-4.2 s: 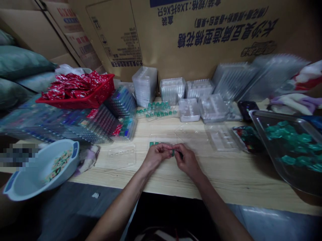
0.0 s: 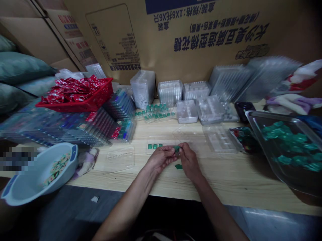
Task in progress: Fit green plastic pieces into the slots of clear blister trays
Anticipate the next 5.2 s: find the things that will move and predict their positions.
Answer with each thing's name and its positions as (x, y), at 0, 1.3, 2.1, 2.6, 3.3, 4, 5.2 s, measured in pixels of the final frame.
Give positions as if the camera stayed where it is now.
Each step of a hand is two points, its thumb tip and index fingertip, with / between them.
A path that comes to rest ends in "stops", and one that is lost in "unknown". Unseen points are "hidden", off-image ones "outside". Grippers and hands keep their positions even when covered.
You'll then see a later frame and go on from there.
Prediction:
green plastic piece: (177, 150) (163, 143) (164, 146) (161, 142) stops
green plastic piece: hidden hidden (183, 154) (180, 153) (176, 150) (171, 146) hidden
green plastic piece: hidden hidden hidden hidden (178, 152) (180, 147) (181, 145)
left hand: (178, 150)/(176, 151) (163, 144)/(166, 142) (163, 148)/(166, 144) (180, 153)/(183, 153) (177, 148)/(178, 145) (175, 151)/(172, 143) (173, 148)/(175, 153)
right hand: (180, 149)/(178, 152) (174, 156)/(168, 153) (185, 144)/(179, 142) (188, 143)/(181, 140) (181, 152)/(177, 141) (177, 149)/(178, 147) (183, 148)/(183, 149)

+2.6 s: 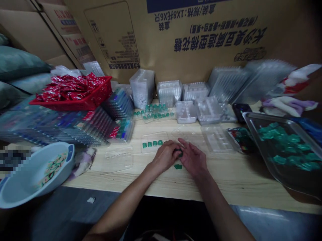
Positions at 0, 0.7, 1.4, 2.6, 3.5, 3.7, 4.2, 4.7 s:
green plastic piece: (180, 153) (175, 150) (171, 146) hidden (170, 141) (171, 144) hidden hidden
green plastic piece: hidden (178, 152) (180, 147) (181, 145) hidden hidden hidden hidden
left hand: (180, 153)/(182, 153) (177, 148)/(178, 145) (175, 151)/(172, 143) (172, 148)/(175, 153) (171, 143)/(168, 138) (172, 144)/(169, 139) (155, 136)/(157, 134) (164, 140)/(168, 140)
right hand: (188, 144)/(180, 140) (181, 152)/(176, 141) (177, 149)/(177, 147) (183, 148)/(183, 149) (174, 152)/(169, 142) (175, 151)/(171, 147) (179, 147)/(177, 144) (176, 149)/(174, 149)

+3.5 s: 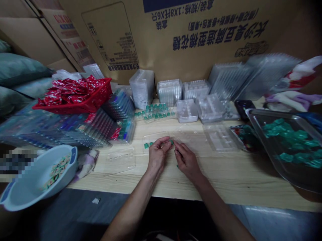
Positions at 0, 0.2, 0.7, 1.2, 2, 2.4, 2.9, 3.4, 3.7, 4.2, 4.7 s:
clear blister tray: (155, 142) (155, 142) (155, 142) (156, 143) (155, 143) (151, 147) (160, 106) stops
clear blister tray: (188, 137) (188, 137) (188, 137) (188, 137) (188, 137) (188, 137) (188, 137) (188, 137) (188, 137) (185, 142) (174, 145)
green plastic piece: (178, 166) (178, 166) (178, 166) (178, 166) (178, 166) (178, 166) (178, 166) (178, 166) (175, 159) (171, 147) (166, 147)
green plastic piece: (172, 141) (173, 143) hidden hidden (165, 140) (164, 143) hidden hidden hidden hidden hidden
left hand: (173, 142)/(169, 138) (174, 144)/(171, 139) (156, 137)/(158, 134) (166, 140)/(170, 140) (168, 144)/(167, 133) (155, 160)/(153, 137) (162, 113)/(159, 103) (167, 132)/(167, 130) (182, 170)/(186, 172) (173, 146)/(171, 143) (165, 143)/(166, 140)
right hand: (175, 152)/(171, 142) (177, 151)/(172, 147) (181, 147)/(178, 144) (178, 149)/(175, 148) (176, 150)/(175, 151) (175, 151)/(174, 151) (177, 149)/(175, 150) (206, 144)/(199, 140) (205, 143)/(203, 139) (192, 151)/(192, 142) (185, 154)/(180, 146)

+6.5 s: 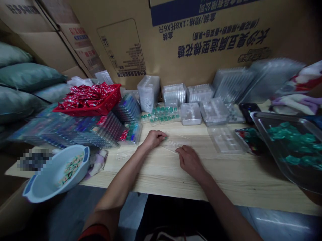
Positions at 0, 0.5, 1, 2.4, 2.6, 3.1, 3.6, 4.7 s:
clear blister tray: (171, 144) (172, 145) (177, 145) (191, 138) (191, 138) (191, 138) (191, 138) (191, 143)
green plastic piece: hidden hidden hidden (188, 144) (189, 146) (187, 147) (172, 141) (177, 142)
left hand: (164, 138)/(166, 137) (167, 141)/(170, 141) (165, 145)/(170, 141) (187, 144)/(186, 141) (186, 147)/(186, 143) (187, 147)/(186, 144) (170, 140)/(169, 136) (176, 142)/(177, 141)
right hand: (181, 155)/(176, 154) (181, 155)/(176, 154) (190, 147)/(188, 140) (189, 145)/(189, 146) (190, 145)/(190, 147) (187, 148)/(189, 149) (202, 143)/(202, 146) (199, 140)/(195, 142)

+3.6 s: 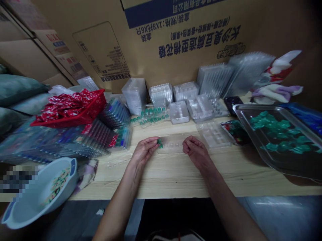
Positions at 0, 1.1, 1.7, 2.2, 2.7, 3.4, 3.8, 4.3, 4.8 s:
clear blister tray: (170, 144) (177, 143) (172, 142) (166, 139) (164, 138) (164, 138) (164, 138) (164, 138) (164, 141)
green plastic piece: (160, 143) (167, 143) (166, 142) (160, 140) (159, 143) hidden hidden hidden hidden
metal tray of green pieces: (278, 139) (278, 139) (268, 132) (272, 134) (275, 139) stops
handful of green plastic pieces: hidden hidden hidden hidden (186, 131) (184, 137) (183, 138) (181, 143) (181, 142)
green plastic piece: hidden hidden hidden hidden hidden (173, 137) (172, 139) (173, 144) (160, 137)
left hand: (158, 143)/(157, 138) (166, 143)/(167, 141) (164, 145)/(165, 143) (159, 143)/(160, 141) (188, 137)/(185, 134) (173, 137)/(171, 136) (174, 141)/(169, 137) (176, 146)/(171, 140) (161, 137)/(158, 134)
right hand: (188, 142)/(189, 144) (186, 139)/(183, 142) (260, 121)/(260, 109) (287, 109)/(285, 105) (186, 131)/(187, 126) (177, 138)/(175, 137) (178, 139)/(174, 138) (177, 144)/(174, 143) (177, 142)/(173, 142)

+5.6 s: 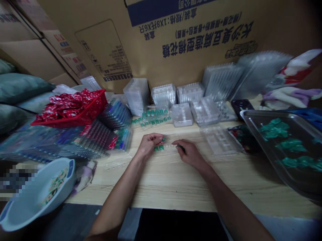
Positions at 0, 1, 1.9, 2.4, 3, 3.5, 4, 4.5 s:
clear blister tray: (164, 147) (164, 147) (164, 147) (168, 145) (171, 145) (172, 143) (164, 142) (164, 142)
handful of green plastic pieces: (181, 148) (184, 145) (185, 146) (185, 146) (186, 142) (186, 145) (186, 143) (185, 142)
green plastic piece: (163, 139) (168, 138) (168, 144) (166, 146) hidden hidden hidden hidden
left hand: (164, 139)/(163, 136) (168, 140)/(166, 136) (168, 145)/(166, 141) (165, 145)/(170, 145) (169, 146)/(174, 145) (168, 146)/(173, 145) (183, 145)/(184, 141) (177, 140)/(175, 138)
right hand: (178, 147)/(172, 144) (177, 145)/(173, 135) (178, 151)/(166, 148) (181, 144)/(174, 141) (183, 142)/(178, 141) (184, 139)/(182, 138) (189, 134)/(181, 135) (179, 143)/(178, 144)

